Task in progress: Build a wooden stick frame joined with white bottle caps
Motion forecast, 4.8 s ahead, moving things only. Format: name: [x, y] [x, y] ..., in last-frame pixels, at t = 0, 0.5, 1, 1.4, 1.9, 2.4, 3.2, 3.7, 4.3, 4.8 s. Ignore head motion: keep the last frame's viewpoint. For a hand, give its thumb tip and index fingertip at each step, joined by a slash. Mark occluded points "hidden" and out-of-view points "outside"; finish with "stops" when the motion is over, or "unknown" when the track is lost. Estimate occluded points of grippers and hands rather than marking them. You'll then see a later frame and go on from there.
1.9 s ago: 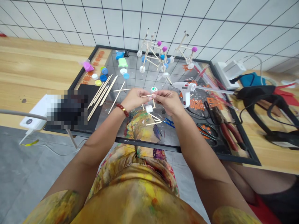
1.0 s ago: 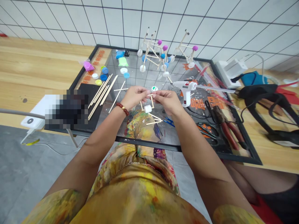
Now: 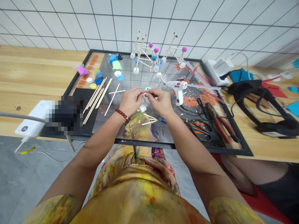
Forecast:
red-handled pliers: [219, 122] [220, 121] [275, 139] [175, 113] [169, 112] [169, 114] [167, 112] stops
short wooden stick: [144, 93] [140, 87] [142, 94] [151, 97] [148, 105] [148, 106] [147, 91] [150, 94] stops
left hand: [144, 95]/[146, 96] [140, 87]/[145, 87] [145, 89]/[147, 91] [155, 94]/[154, 99] [155, 98]/[155, 104] [154, 100]/[156, 106] [147, 91]/[147, 91] [149, 93]/[148, 94] [150, 93]/[148, 93] [152, 93]/[148, 94]
right hand: [145, 94]/[142, 95] [216, 130]/[227, 129] [265, 140]/[268, 149] [172, 127]/[170, 123] [167, 124]/[164, 121] [167, 125]/[164, 123] [166, 120]/[161, 117] [165, 120]/[160, 118] [164, 122]/[160, 118] [162, 123]/[162, 121]

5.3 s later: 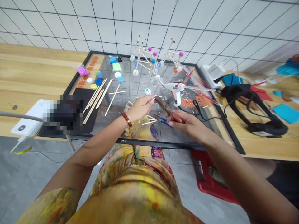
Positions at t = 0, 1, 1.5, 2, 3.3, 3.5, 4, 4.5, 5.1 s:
red-handled pliers: [169, 112] [169, 112] [170, 113] [169, 112] [162, 114] [162, 114] [162, 112] [164, 111] [164, 109]
left hand: [154, 100]/[153, 107] [155, 102]/[156, 108] [156, 101]/[156, 109] [152, 104]/[153, 109] [156, 101]/[157, 108] [155, 102]/[157, 109] [153, 104]/[154, 110] [152, 106]/[153, 108] [158, 98]/[158, 103]

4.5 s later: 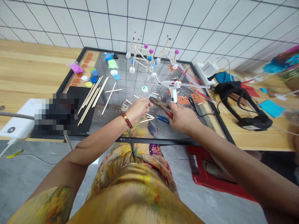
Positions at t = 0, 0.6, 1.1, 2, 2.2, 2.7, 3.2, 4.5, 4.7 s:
red-handled pliers: [164, 108] [169, 106] [172, 109] [204, 112] [207, 112] [211, 116] stops
black scissors: hidden hidden hidden [189, 123] [189, 123] [187, 122] [188, 113] [169, 104] [166, 105]
short wooden stick: [149, 100] [152, 94] [153, 98] [134, 84] [135, 83] [130, 80] [147, 91] [154, 92] [153, 94]
left hand: [149, 104]/[151, 106] [156, 95]/[156, 101] [156, 100]/[158, 105] [135, 82]/[136, 86] [135, 83]/[137, 86] [133, 80]/[134, 82] [149, 91]/[151, 96] [155, 93]/[154, 99] [156, 95]/[156, 99]
right hand: [167, 113]/[168, 110] [167, 123]/[168, 116] [169, 121]/[168, 113] unknown

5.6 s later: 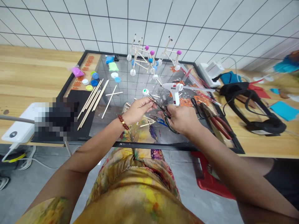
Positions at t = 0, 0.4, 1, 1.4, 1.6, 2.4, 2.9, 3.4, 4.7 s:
black scissors: [164, 111] [163, 113] [162, 112] [161, 109] [169, 104] [165, 108] [163, 109] stops
left hand: [159, 102]/[155, 108] [158, 105]/[155, 112] [159, 106]/[154, 113] [160, 104]/[157, 112] [157, 100]/[157, 103] [160, 103]/[156, 99] [159, 102]/[155, 103] [157, 99]/[156, 101] [157, 101]/[157, 106]
right hand: [161, 113]/[168, 114] [161, 114]/[167, 114] [161, 114]/[167, 114] [160, 112]/[164, 112] [164, 106]/[171, 109] [164, 109]/[171, 106] [161, 109]/[169, 110] [162, 107]/[171, 106] [159, 110]/[168, 113]

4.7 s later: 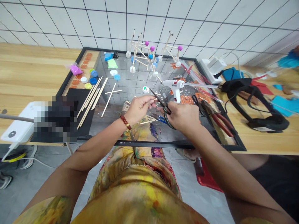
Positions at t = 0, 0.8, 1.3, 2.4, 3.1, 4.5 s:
black scissors: [164, 107] [164, 105] [164, 104] [165, 102] [161, 102] [193, 122]
short wooden stick: [154, 100] [152, 98] [151, 97] [145, 95] [149, 94] [148, 95]
left hand: [157, 99]/[158, 104] [156, 96]/[155, 103] [156, 96]/[157, 103] [152, 88]/[150, 92] [154, 93]/[152, 97] [146, 87]/[144, 89]
right hand: [160, 108]/[169, 111] [158, 105]/[166, 108] [158, 105]/[167, 105] [159, 103]/[168, 106] [156, 103]/[166, 102] [192, 126]/[193, 121]

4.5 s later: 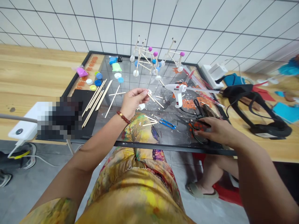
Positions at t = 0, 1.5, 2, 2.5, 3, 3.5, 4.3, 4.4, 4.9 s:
short wooden stick: [151, 98] [157, 93] [154, 97] [150, 100] [151, 101] [150, 102] [149, 104] stops
white bottle cap with glued sticks: [142, 106] [139, 92] [140, 100] [138, 102] [138, 103] [138, 104] [142, 107] [141, 108] [140, 106]
left hand: [149, 90]/[147, 92] [139, 91]/[140, 86] [143, 95]/[146, 96] [140, 95]/[139, 100] [143, 98]/[141, 101] [142, 98]/[141, 101] [142, 102]/[144, 103] [141, 101]/[144, 101] [145, 99]/[147, 101]
right hand: [194, 129]/[195, 125] [153, 98]/[155, 95] [151, 97]/[153, 99] [147, 102]/[150, 103] [147, 102]/[151, 102] [146, 103]/[150, 103] [148, 106]/[148, 106] [148, 106]/[148, 106] [145, 106]/[147, 105]

